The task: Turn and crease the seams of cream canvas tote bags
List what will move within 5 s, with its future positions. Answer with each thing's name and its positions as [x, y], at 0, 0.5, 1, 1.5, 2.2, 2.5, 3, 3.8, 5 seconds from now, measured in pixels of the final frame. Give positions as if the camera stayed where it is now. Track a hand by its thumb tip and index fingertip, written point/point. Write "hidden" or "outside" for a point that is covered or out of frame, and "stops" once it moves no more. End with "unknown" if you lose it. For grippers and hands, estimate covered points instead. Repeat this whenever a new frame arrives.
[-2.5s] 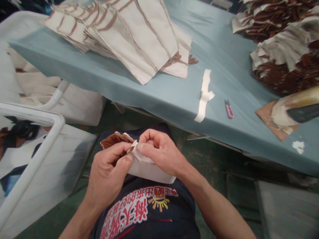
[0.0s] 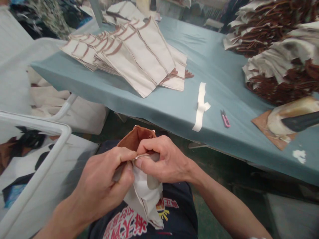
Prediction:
cream canvas bag with brown interior: [141, 177] [140, 184] [134, 189] [139, 188] [149, 190] [149, 194] [142, 189] [120, 177] [121, 185]
left hand: [128, 162]/[140, 163] [132, 176]/[147, 168] [116, 169]/[131, 164] [132, 180]/[121, 192] [145, 174]/[132, 195] [144, 181]/[129, 203] [131, 179]/[129, 198] [120, 172]/[104, 193] unknown
right hand: [136, 162]/[146, 165] [137, 167]/[139, 173] [148, 178]/[138, 185] [155, 172]/[142, 178] [155, 180]/[150, 186] [144, 192]/[154, 197] [144, 173]/[147, 181] [127, 187]/[132, 191] [157, 177]/[154, 180]

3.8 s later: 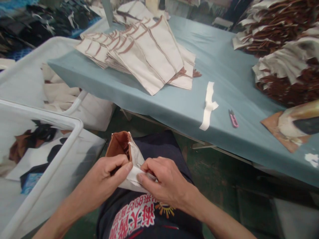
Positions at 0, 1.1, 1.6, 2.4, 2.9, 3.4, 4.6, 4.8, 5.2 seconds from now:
cream canvas bag with brown interior: [132, 168] [129, 178] [143, 186] [157, 184] [156, 180] [165, 186] [163, 176] [163, 178] [162, 175]
right hand: [138, 178]/[142, 182] [163, 173]/[160, 176] [139, 163]/[125, 164] [167, 169]/[182, 162] [172, 164]/[177, 162] [162, 162]/[171, 162] [152, 154]/[167, 152] [152, 153]/[169, 153] [155, 154]/[169, 156]

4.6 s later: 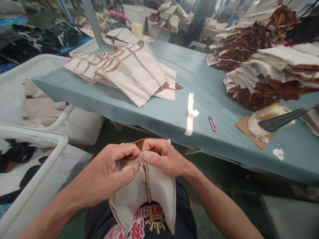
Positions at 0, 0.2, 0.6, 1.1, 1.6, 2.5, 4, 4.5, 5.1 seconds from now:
cream canvas bag with brown interior: [146, 183] [146, 185] [145, 182] [146, 182] [145, 181] [143, 181] [139, 179] [138, 179] [137, 182]
left hand: [139, 159]/[133, 174] [140, 160]/[130, 174] [145, 164]/[134, 176] [143, 167]/[135, 179] [137, 163]/[136, 175] [140, 160]/[133, 175] [141, 161]/[134, 168] [139, 166]/[136, 172] [136, 165]/[133, 171]
right hand: [133, 161]/[151, 160] [133, 161]/[152, 160] [136, 162]/[152, 163] [147, 165]/[155, 166] [148, 163]/[156, 169] [143, 162]/[151, 166] [139, 154]/[147, 158] [143, 164]/[147, 159] [143, 163]/[146, 159]

